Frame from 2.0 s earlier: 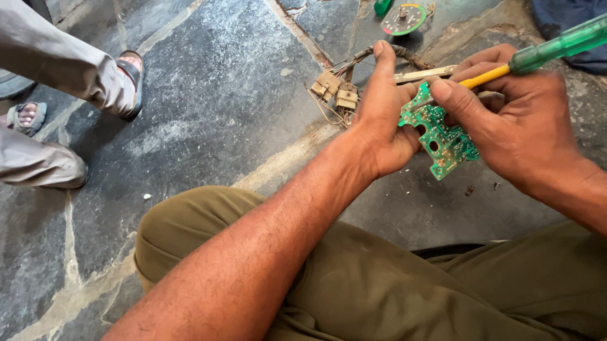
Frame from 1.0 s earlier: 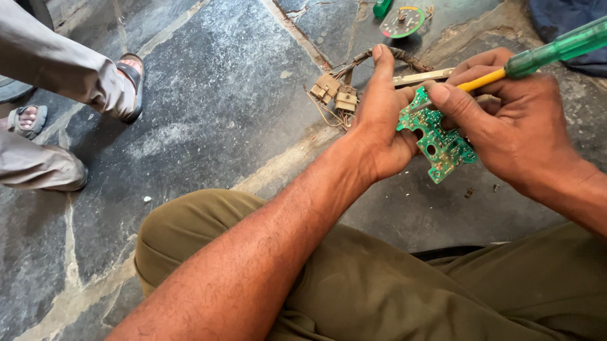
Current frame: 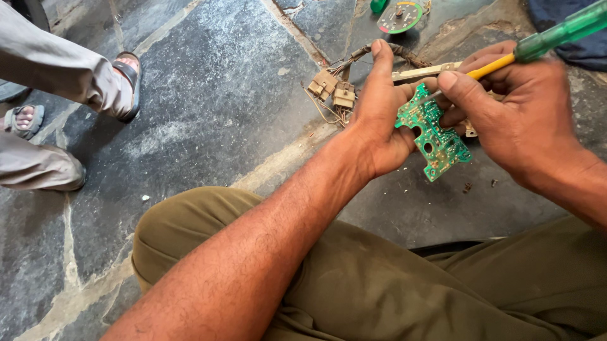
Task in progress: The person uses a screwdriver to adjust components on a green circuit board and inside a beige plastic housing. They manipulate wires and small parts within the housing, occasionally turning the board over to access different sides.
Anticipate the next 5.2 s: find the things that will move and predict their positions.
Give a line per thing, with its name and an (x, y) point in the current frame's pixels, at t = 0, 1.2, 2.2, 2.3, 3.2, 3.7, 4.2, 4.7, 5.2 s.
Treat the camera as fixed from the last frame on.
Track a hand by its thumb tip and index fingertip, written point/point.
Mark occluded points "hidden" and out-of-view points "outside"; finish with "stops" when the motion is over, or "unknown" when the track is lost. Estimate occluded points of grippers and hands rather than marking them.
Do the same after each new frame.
left hand: (374, 43)/(440, 86) (373, 44)/(441, 83) (372, 43)/(453, 88) (371, 44)/(448, 87) stops
right hand: (445, 75)/(444, 87) (445, 84)/(454, 88) (447, 81)/(455, 91) (449, 85)/(456, 91) (442, 92)/(453, 96) (442, 91)/(452, 102) (440, 85)/(451, 98) (449, 75)/(449, 92) (437, 91)/(449, 89)

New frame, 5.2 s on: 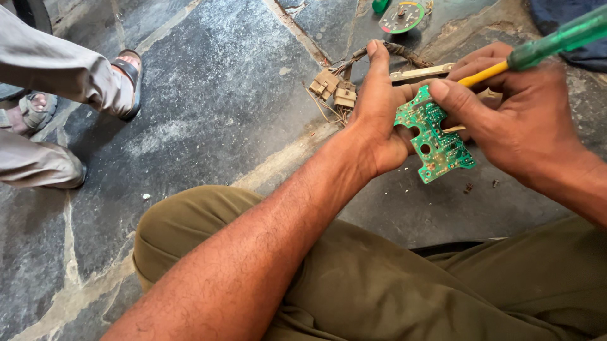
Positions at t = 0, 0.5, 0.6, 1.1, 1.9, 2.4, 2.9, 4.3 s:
green circuit board: (432, 134) (433, 132) (434, 132) (429, 133) (410, 136) (419, 126) (472, 121) (463, 86)
green-handled screwdriver with yellow shaft: (512, 62) (518, 65) (521, 69) (502, 100) (495, 133) (533, 107) (565, 48) (494, 79)
left hand: (370, 43)/(449, 86) (373, 41)/(451, 84) (374, 44)/(448, 83) (374, 45)/(438, 82) (410, 53)/(422, 88) (424, 70)/(425, 78) (441, 32)/(470, 54) (413, 33)/(430, 65)
right hand: (439, 89)/(451, 87) (440, 79)/(446, 76) (454, 77)/(448, 68) (443, 94)/(442, 72) (443, 126)/(463, 105) (481, 92)/(493, 84) (485, 50)/(473, 79) (483, 80)/(479, 54)

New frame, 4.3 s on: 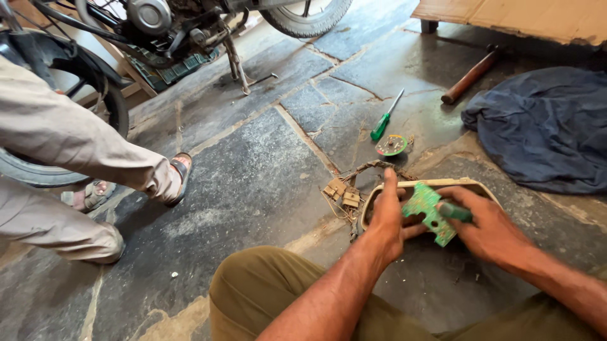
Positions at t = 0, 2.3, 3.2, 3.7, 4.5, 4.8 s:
green circuit board: (430, 212) (452, 266) (438, 229) (440, 241) (436, 244) (445, 243)
green-handled screwdriver with yellow shaft: (450, 210) (465, 261) (466, 233) (465, 237) (456, 249) (465, 247)
left hand: (388, 173)/(405, 192) (419, 310)/(394, 284) (432, 227)/(410, 206) (434, 247)/(412, 224) (466, 335)/(438, 279) outside/(446, 292)
right hand: (441, 211)/(437, 191) (461, 272)/(467, 259) (441, 229)/(449, 230) (439, 240)/(451, 233) (438, 256)/(448, 232) (446, 254)/(457, 230)

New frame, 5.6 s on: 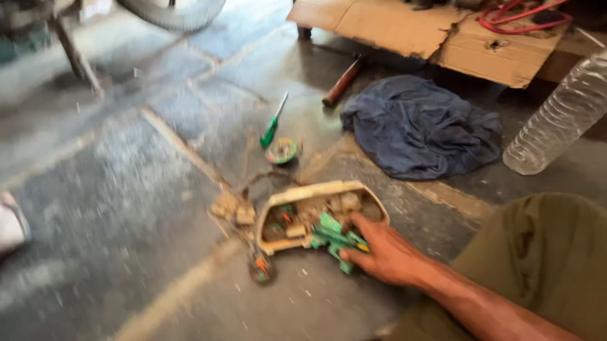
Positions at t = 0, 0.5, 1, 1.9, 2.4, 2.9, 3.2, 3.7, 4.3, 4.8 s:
green circuit board: (335, 241) (390, 224) (396, 206) (352, 205) (368, 201) (387, 211) (386, 215) (365, 220) (361, 226) (363, 227)
green-handled screwdriver with yellow shaft: (353, 243) (410, 228) (409, 198) (450, 198) (452, 189) (445, 200) (439, 202) (413, 224) (401, 242) (410, 236)
left hand: outside/(420, 296) outside/(407, 303) (377, 193)/(355, 176) (327, 182)/(353, 189) (339, 187)/(364, 192) (371, 201)/(386, 199) (364, 197)/(377, 202) (340, 196)/(362, 197) (329, 186)/(367, 183) (325, 188)/(371, 185)
right hand: (344, 253)/(346, 227) (395, 238)/(401, 212) (400, 206)/(399, 206) (430, 175)/(432, 199) (444, 173)/(425, 191) (423, 195)/(414, 190) (409, 207)/(408, 196) (384, 226)/(388, 182) (380, 245)/(376, 214) (385, 234)/(382, 212)

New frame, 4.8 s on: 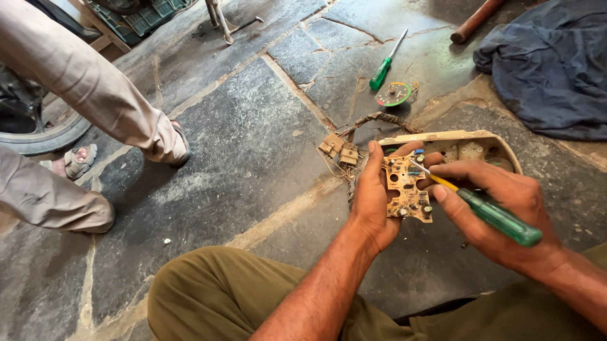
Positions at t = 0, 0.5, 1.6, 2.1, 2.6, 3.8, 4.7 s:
green circuit board: (408, 187) (413, 185) (402, 178) (415, 153) (424, 168) (360, 184) (420, 206)
green-handled screwdriver with yellow shaft: (467, 196) (490, 169) (465, 157) (475, 142) (468, 157) (443, 242) (453, 253)
left hand: (370, 143)/(421, 142) (376, 144)/(426, 143) (369, 142)/(413, 139) (428, 149)/(419, 128) (467, 192)/(439, 134) (329, 166)/(333, 160) (409, 190)/(387, 171)
right hand: (438, 193)/(436, 169) (458, 157)/(462, 148) (457, 170)/(456, 140) (459, 156)/(464, 130) (454, 164)/(450, 150) (432, 302)/(469, 293) (457, 281)/(472, 210)

